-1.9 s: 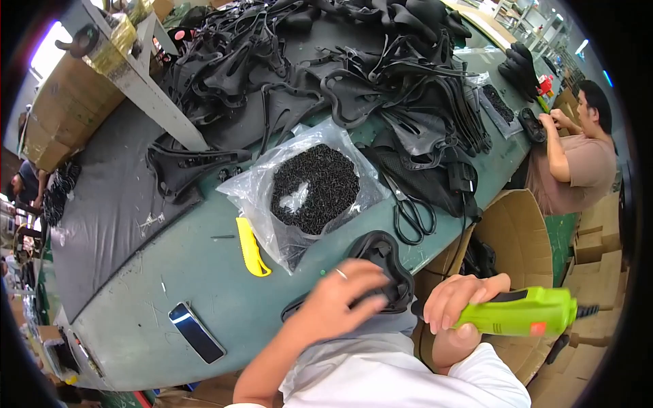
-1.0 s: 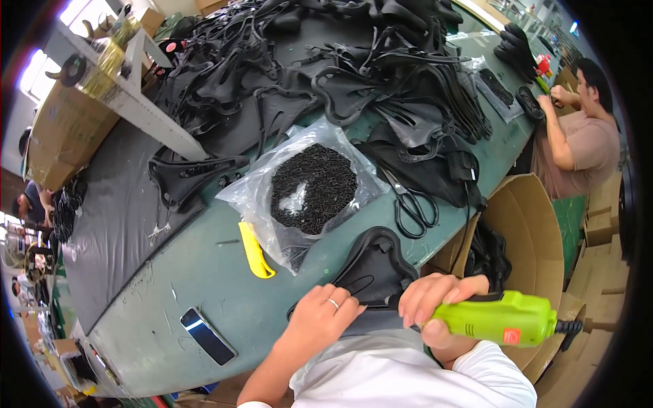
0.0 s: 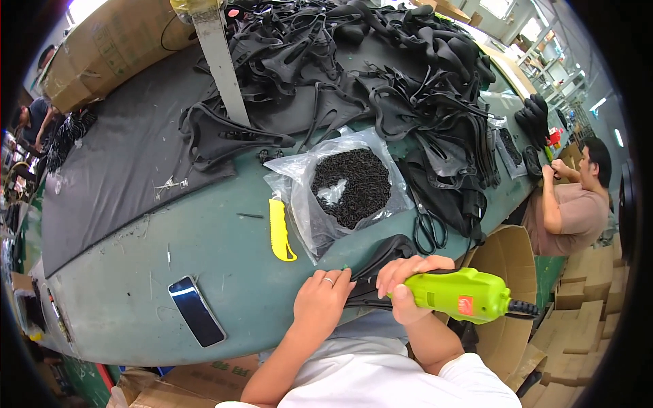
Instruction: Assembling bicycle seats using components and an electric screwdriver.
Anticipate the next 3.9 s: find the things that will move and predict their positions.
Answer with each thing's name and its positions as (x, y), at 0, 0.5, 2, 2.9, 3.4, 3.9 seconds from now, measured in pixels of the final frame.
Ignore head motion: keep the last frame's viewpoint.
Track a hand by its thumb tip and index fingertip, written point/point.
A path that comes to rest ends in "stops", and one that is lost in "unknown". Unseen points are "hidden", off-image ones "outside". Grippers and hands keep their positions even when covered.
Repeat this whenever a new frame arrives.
lime green electric screwdriver: (449, 293) (426, 275) (506, 302) (480, 322) (466, 303) (447, 278)
black bicycle saddle with fitted base shell: (375, 273) (374, 272) (349, 286) (349, 286) (354, 296) (354, 302)
left hand: (350, 286)/(347, 274) (357, 283)/(350, 273) (336, 204)/(335, 201) (368, 308)/(368, 302) (361, 277)/(357, 257) (359, 278)/(350, 274)
right hand: (397, 292)/(423, 267) (374, 276)/(394, 256) (478, 293)/(492, 275) (423, 326)/(456, 299) (415, 295)/(446, 275) (385, 275)/(415, 257)

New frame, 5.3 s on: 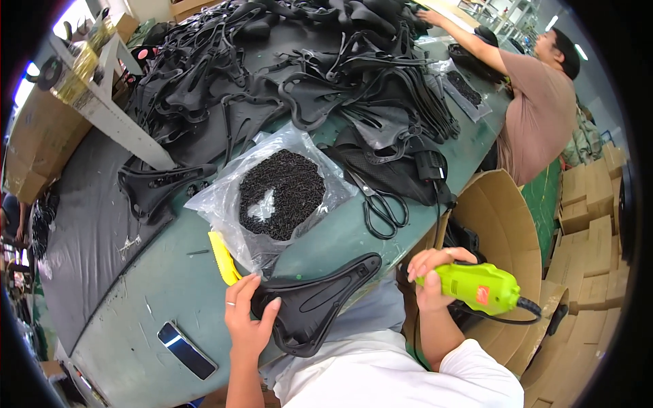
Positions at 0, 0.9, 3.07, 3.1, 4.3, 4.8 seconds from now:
lime green electric screwdriver: (469, 285) (435, 305) (511, 283) (523, 281) (547, 196) (539, 175)
black bicycle saddle with fitted base shell: (311, 303) (482, 191) hidden hidden hidden hidden
left hand: (276, 301)/(258, 279) (454, 257)/(451, 203) (300, 311)/(285, 303) (296, 312)/(282, 304) (329, 48)/(325, 36) (357, 33)/(372, 18)
right hand: (427, 274)/(453, 251) (399, 269)/(421, 252) (460, 289)/(483, 246) (496, 279)/(511, 236) (568, 207)/(566, 195) (565, 193)/(563, 169)

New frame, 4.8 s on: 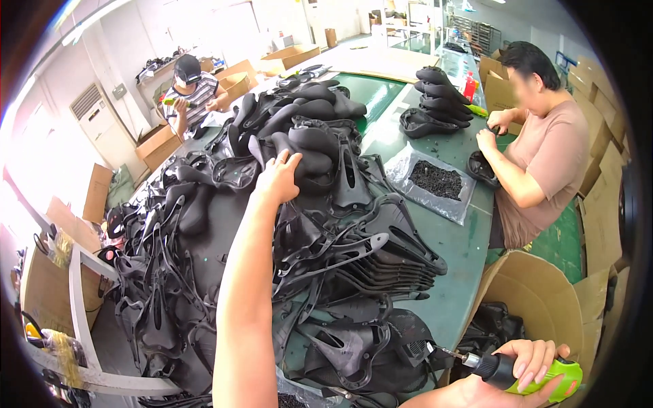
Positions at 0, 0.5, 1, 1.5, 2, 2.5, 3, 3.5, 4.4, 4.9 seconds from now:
lime green electric screwdriver: (531, 375) (522, 394) outside outside outside outside outside outside outside outside
black padded bicycle saddle with green dot: (276, 155) (149, 237) outside outside outside outside outside outside outside outside
left hand: (292, 184)/(299, 153) (108, 253)/(84, 236) outside outside outside outside/(184, 403) outside outside outside outside
right hand: (560, 387)/(568, 351) (549, 399)/(559, 370) unknown

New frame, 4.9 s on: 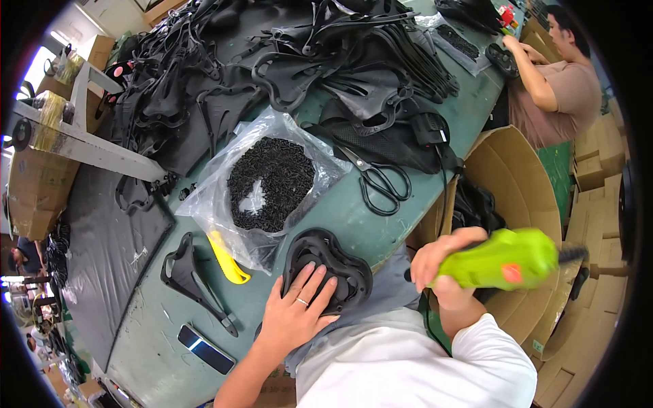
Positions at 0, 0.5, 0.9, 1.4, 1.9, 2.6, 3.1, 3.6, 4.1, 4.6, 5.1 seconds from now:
lime green electric screwdriver: (488, 263) (401, 256) (381, 315) (396, 246) (441, 221) (415, 305) (453, 304) (462, 295) (457, 297) (422, 303) (383, 289)
left hand: (337, 317)/(332, 282) (339, 317)/(338, 285) (336, 313)/(332, 281) (327, 315)/(338, 280) (331, 314)/(335, 275) (329, 310)/(330, 283) (327, 311)/(336, 275) (321, 313)/(335, 281) (322, 311)/(333, 279) (327, 307)/(333, 279) (331, 303)/(334, 277)
right hand: (452, 292)/(474, 245) (387, 297)/(378, 268) (393, 320)/(382, 301) (392, 291)/(383, 269) (396, 258)/(401, 223) (362, 315)/(386, 275) (408, 323)/(447, 276) (410, 320)/(451, 274) (405, 321)/(446, 275) (365, 315)/(392, 272) (330, 295)/(336, 264)

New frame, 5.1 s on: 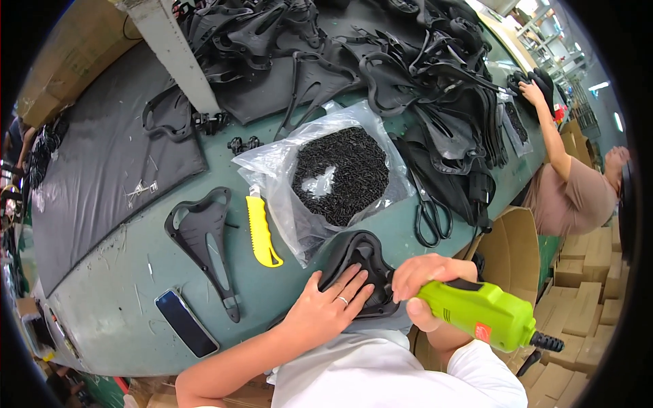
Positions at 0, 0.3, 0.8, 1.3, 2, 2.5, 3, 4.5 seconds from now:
lime green electric screwdriver: (465, 307) (468, 295) (454, 324) (462, 309) (461, 313) (458, 321) (457, 275) (467, 294)
right hand: (398, 305)/(436, 277) (402, 294)/(434, 270) (390, 312)/(424, 287) (400, 302)/(435, 274) (401, 305)/(437, 278) (392, 307)/(431, 285) (430, 302)/(443, 229) (501, 329)/(442, 273)

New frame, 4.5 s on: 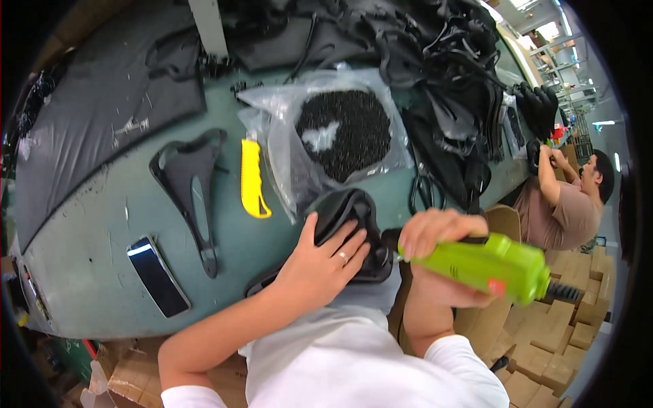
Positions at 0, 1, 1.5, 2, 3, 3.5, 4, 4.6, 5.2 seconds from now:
lime green electric screwdriver: (471, 261) (472, 248) (467, 245) (473, 270) (464, 251) (519, 273) (450, 226) (491, 243) (419, 350)
left hand: (340, 281)/(364, 247) (337, 284)/(358, 251) (341, 277)/(357, 251) (334, 281)/(353, 247) (339, 275)/(353, 251) (334, 291)/(362, 260) (328, 154)/(322, 149) (320, 258)/(314, 265) (307, 328)/(301, 318)
right hand: (504, 303)/(448, 236) (509, 275)/(439, 227) (504, 274)/(435, 220) (500, 301)/(450, 247) (485, 283)/(420, 237) (544, 285)/(480, 241) (408, 211)/(438, 189) (445, 219)/(476, 202) (346, 380)/(379, 330)

